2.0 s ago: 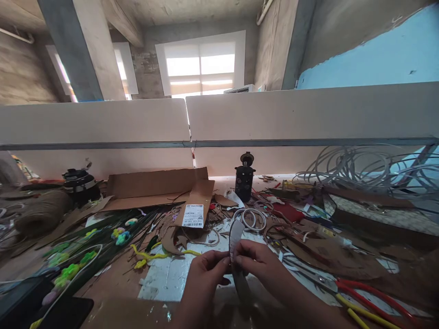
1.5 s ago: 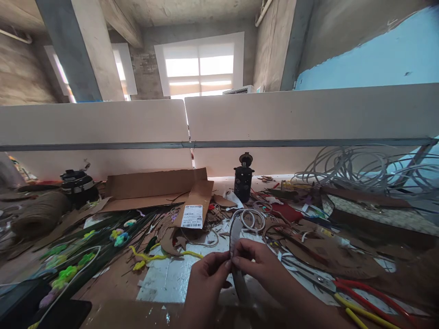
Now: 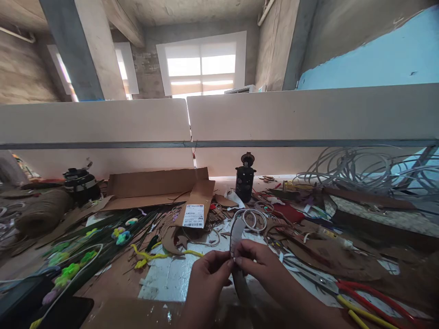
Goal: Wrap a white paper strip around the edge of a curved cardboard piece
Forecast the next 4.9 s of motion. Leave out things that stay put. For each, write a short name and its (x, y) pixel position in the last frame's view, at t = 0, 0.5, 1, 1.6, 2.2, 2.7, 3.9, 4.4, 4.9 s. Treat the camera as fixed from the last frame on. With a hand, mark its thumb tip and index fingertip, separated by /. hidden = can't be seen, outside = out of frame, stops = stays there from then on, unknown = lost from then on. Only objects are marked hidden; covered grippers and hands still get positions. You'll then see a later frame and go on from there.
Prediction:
left hand: (239, 260)/(235, 259) (236, 261)/(236, 261) (230, 263)/(236, 264) (232, 261)/(236, 263) (231, 262)/(235, 264) (230, 262)/(234, 266) (232, 264)/(234, 263) (229, 262)/(231, 263) (229, 261)/(234, 264)

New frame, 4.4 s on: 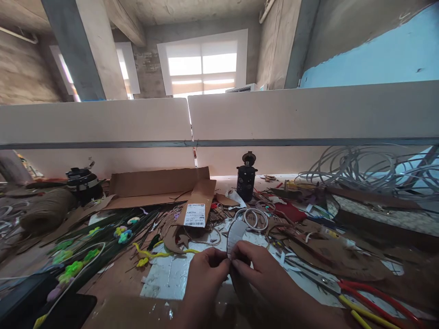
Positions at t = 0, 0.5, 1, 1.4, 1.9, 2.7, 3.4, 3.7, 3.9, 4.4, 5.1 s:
curved cardboard piece with white wrapping: (234, 249) (234, 249) (234, 249) (234, 249) (234, 249) (234, 250) (221, 246) (224, 248) (233, 246) (237, 244) (237, 244)
small white paper strip: hidden hidden hidden hidden hidden (231, 260) (253, 242) (248, 231) hidden hidden hidden
left hand: (230, 261)/(232, 262) (230, 260)/(235, 262) (230, 261)/(235, 262) (232, 260)/(236, 261) (233, 260)/(237, 262) (230, 258)/(233, 261) (215, 243)/(214, 246) (219, 246)/(219, 248) (228, 251)/(231, 252) (233, 256)/(238, 254) (233, 256)/(237, 253)
right hand: (235, 264)/(236, 269) (235, 261)/(238, 267) (236, 262)/(237, 267) (236, 262)/(237, 266) (236, 263)/(237, 266) (237, 261)/(242, 266) (252, 236)/(256, 241) (256, 244)/(250, 239) (237, 252)/(237, 255) stops

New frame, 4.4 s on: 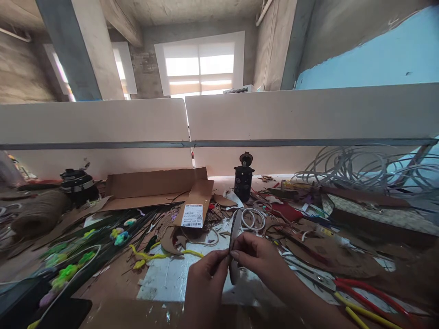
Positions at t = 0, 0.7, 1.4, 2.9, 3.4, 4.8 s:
left hand: (230, 257)/(235, 254) (230, 256)/(235, 254) (232, 256)/(234, 261) stops

